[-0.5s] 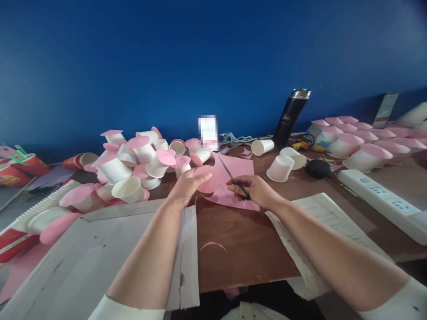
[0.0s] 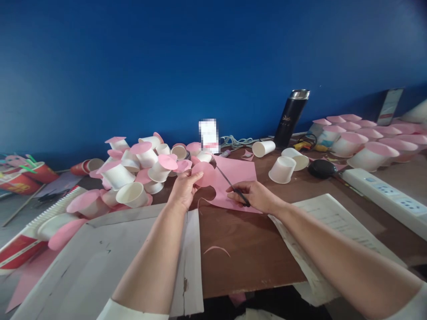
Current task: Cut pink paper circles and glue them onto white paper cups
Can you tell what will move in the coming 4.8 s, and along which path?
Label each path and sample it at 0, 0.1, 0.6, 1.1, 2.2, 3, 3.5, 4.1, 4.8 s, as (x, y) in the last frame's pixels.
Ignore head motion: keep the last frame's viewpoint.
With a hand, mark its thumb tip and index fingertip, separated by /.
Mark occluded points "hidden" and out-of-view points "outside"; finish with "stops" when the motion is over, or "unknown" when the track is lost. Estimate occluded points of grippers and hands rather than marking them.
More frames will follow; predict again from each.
pink paper circle: (204, 174) (204, 174) (199, 172) (199, 173) (210, 184) (210, 184) (210, 184) (211, 184) (200, 169)
left hand: (205, 172)/(203, 168) (204, 171)/(202, 168) (199, 169)/(194, 168) (201, 171)/(197, 165) (214, 180)/(215, 176) (215, 181)/(216, 177) (214, 181)/(215, 176) (215, 181)/(216, 175) (202, 171)/(196, 172)

